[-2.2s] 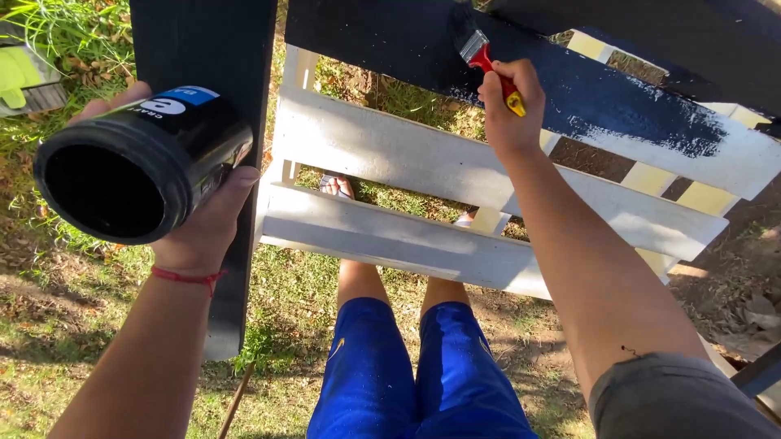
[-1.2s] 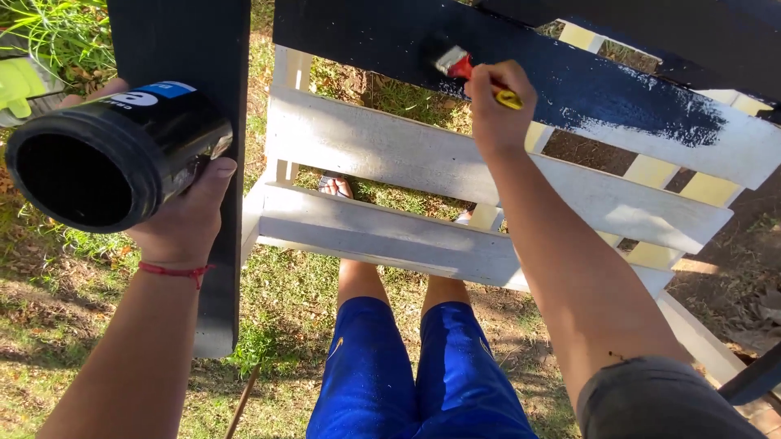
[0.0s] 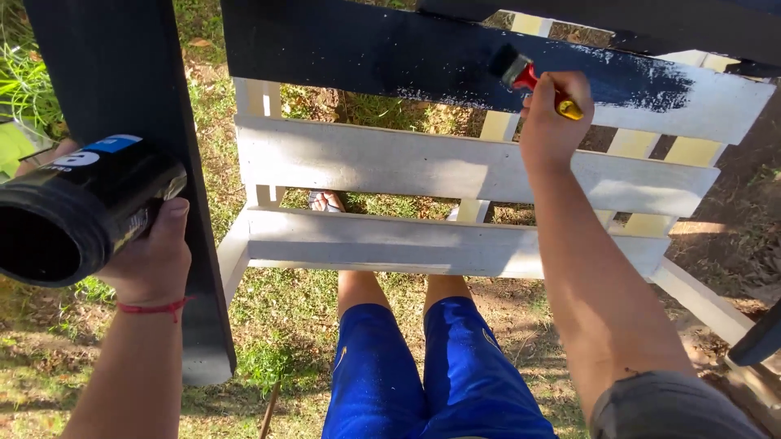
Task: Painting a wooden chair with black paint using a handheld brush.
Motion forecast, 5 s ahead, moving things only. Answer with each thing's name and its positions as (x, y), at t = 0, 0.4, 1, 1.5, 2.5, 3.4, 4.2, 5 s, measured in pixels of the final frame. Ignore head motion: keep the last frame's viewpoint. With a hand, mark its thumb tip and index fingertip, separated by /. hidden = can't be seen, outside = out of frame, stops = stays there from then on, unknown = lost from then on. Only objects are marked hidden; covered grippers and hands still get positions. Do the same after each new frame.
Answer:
black paint jar: (81, 207) (83, 212) (83, 211) (87, 203) (85, 213) (68, 215) (80, 211) (102, 201)
paintbrush with red and yellow handle: (531, 80) (501, 101) (479, 88) (488, 76) (441, 115) (412, 133) (445, 112) (415, 100)
left hand: (170, 193)/(61, 166) (169, 197)/(50, 177) (172, 203)/(72, 177) (168, 194)/(32, 185) (173, 209)/(72, 186) (166, 197)/(57, 182) (169, 198)/(32, 174) (208, 195)/(121, 177)
right hand: (531, 81)/(531, 87) (515, 105)/(511, 99) (498, 78)/(496, 83) (490, 63)/(489, 78) (447, 130)/(441, 117) (407, 153)/(407, 152) (445, 124)/(440, 120) (428, 115)/(420, 109)

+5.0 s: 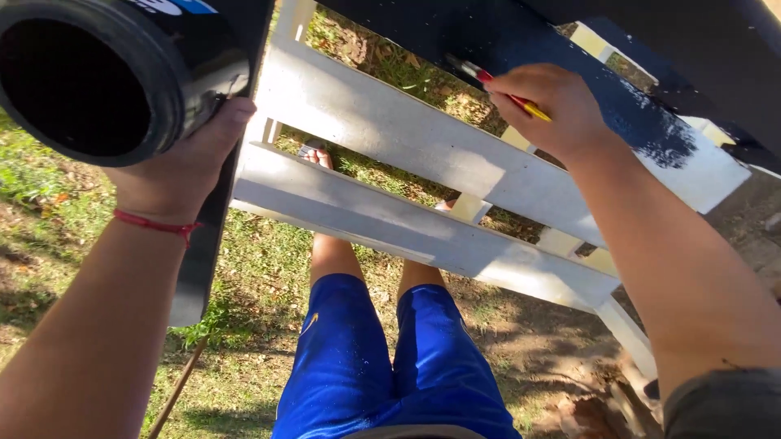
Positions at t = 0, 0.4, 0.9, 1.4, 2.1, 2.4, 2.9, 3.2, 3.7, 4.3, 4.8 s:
black paint jar: (120, 76) (135, 81) (144, 93) (165, 63) (159, 70) (150, 61) (155, 68) (152, 66) (160, 68) (152, 66) (121, 69)
paintbrush with red and yellow handle: (491, 83) (555, 128) (569, 128) (515, 135) (563, 184) (553, 139) (567, 141) (587, 146) (543, 147) (528, 116) (569, 142)
left hand: (245, 111)/(151, 54) (244, 105)/(156, 51) (245, 110)/(160, 46) (213, 97)/(154, 48) (207, 94)/(142, 47) (173, 78)/(134, 51) (171, 77)/(117, 45) (180, 81)/(112, 44) (191, 92)/(115, 41) (206, 99)/(133, 43) (186, 80)/(101, 39)
right hand: (499, 103)/(490, 94) (557, 140)/(547, 140) (555, 154)/(551, 146) (495, 159)/(499, 149) (533, 194)/(541, 187) (553, 159)/(562, 141) (567, 145)/(564, 147) (577, 154)/(576, 148) (539, 155)/(541, 148) (530, 124)/(525, 126) (566, 147)/(564, 151)

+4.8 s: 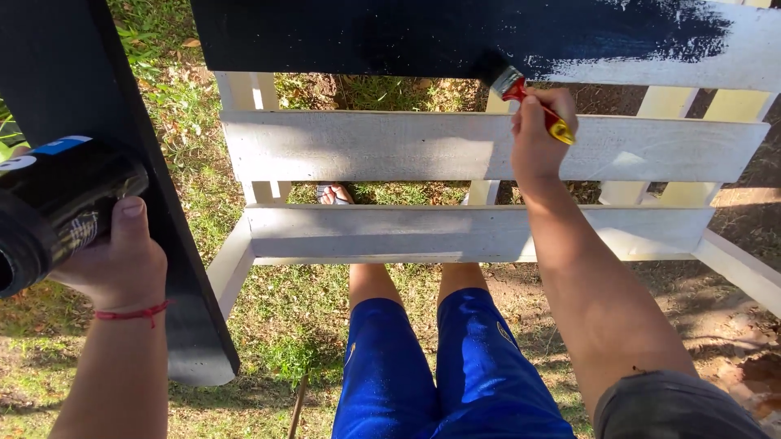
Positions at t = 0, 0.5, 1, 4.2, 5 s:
black paint jar: (61, 207) (68, 202) (92, 192) hidden hidden
paintbrush with red and yellow handle: (521, 93) (512, 77) (555, 91) hidden hidden
left hand: (122, 192)/(31, 195) (121, 200)/(42, 194) (121, 196)/(59, 192) unknown
right hand: (520, 99)/(519, 104) (520, 81)/(515, 92) (560, 105)/(557, 117) unknown

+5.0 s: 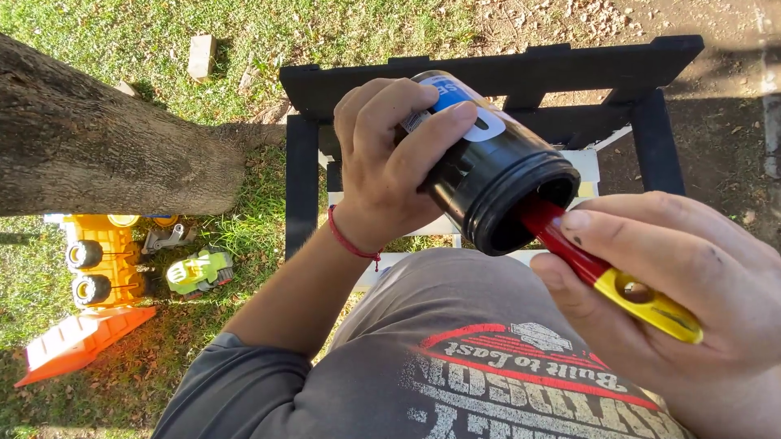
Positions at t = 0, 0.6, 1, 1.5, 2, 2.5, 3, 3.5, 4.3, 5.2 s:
black paint jar: (486, 162) (485, 147) (493, 135) (508, 136) (549, 132) (549, 158) (534, 205) (525, 226) (509, 276) (506, 283)
paintbrush with red and yellow handle: (574, 250) (619, 197) (682, 171) (675, 178) (683, 162) (669, 140) (581, 165) (596, 169) (582, 166) (603, 154)
left hand: (470, 138)/(465, 112) (486, 133)/(455, 92) (519, 159)/(469, 86) (520, 162)/(488, 93) (553, 164)/(532, 99) (568, 178)/(546, 137) (545, 217)/(528, 189) (533, 237)/(521, 210) (515, 286)/(505, 263) (514, 295)/(503, 268)
right hand: (537, 265)/(572, 216) (777, 241)/(736, 225) outside/(773, 196) outside/(713, 236) (767, 176)/(716, 209) (706, 145)/(689, 150) (595, 172)/(595, 165) (607, 169)/(608, 169) (592, 162)/(592, 165) (604, 157)/(605, 157)

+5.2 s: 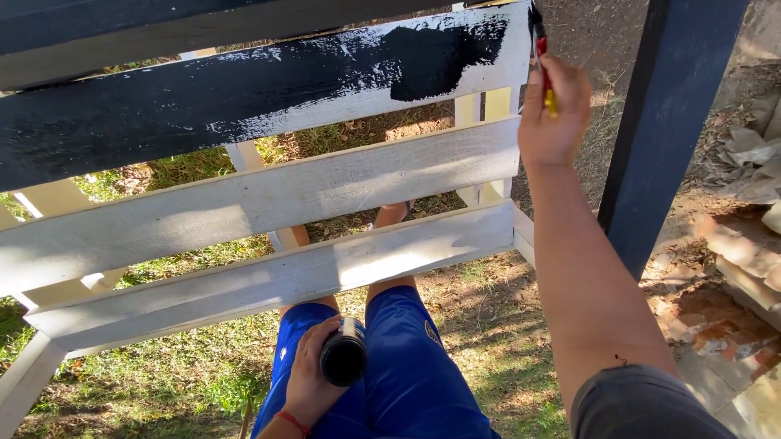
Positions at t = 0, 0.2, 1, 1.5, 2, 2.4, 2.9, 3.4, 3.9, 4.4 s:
paintbrush with red and yellow handle: (542, 59) (492, 79) (564, 72) (575, 63) (583, 40) (537, 54) (521, 55) (529, 42) (455, 79) (490, 95)
right hand: (542, 72)/(543, 66) (488, 95)/(491, 85) (579, 78)/(578, 72) (594, 75)/(588, 71) (601, 51)/(592, 47) (554, 64)/(552, 66) (539, 68)/(542, 67) (555, 52)/(552, 53) (479, 90)/(477, 95) (491, 108)/(503, 101)

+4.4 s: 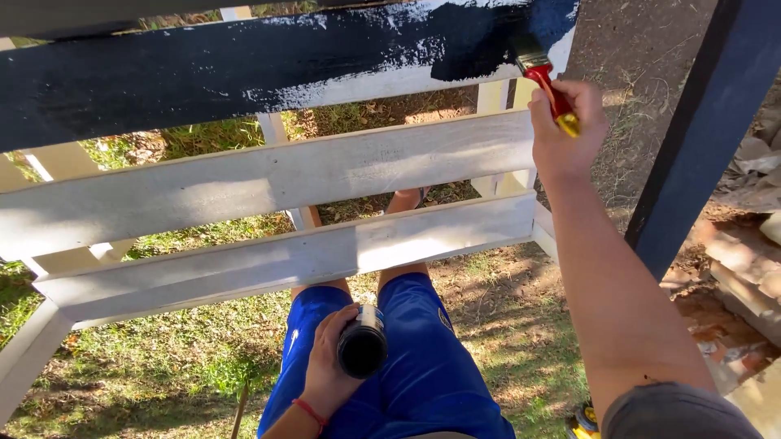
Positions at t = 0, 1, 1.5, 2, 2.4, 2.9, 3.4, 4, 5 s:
black paint jar: (362, 343) (348, 346) (336, 348) (300, 351) (282, 392) (300, 383) (305, 381) (301, 382) (288, 380)
paintbrush with red and yellow handle: (541, 78) (392, 95) (347, 95) (316, 116) (318, 106) (253, 145) (318, 131) (251, 134) (155, 70)
left hand: (381, 358)/(355, 312) (362, 362)/(340, 315) (353, 363)/(327, 318) (328, 364)/(292, 320) (310, 397)/(262, 354) (321, 391)/(288, 349) (324, 390)/(293, 349) (319, 390)/(288, 350) (307, 391)/(272, 350)
right hand: (540, 92)/(553, 85) (392, 106)/(391, 98) (360, 97)/(352, 102) (325, 129)/(321, 117) (324, 113)/(319, 108) (271, 160)/(266, 143) (319, 149)/(314, 140) (257, 139)/(248, 128) (167, 66)/(164, 61)

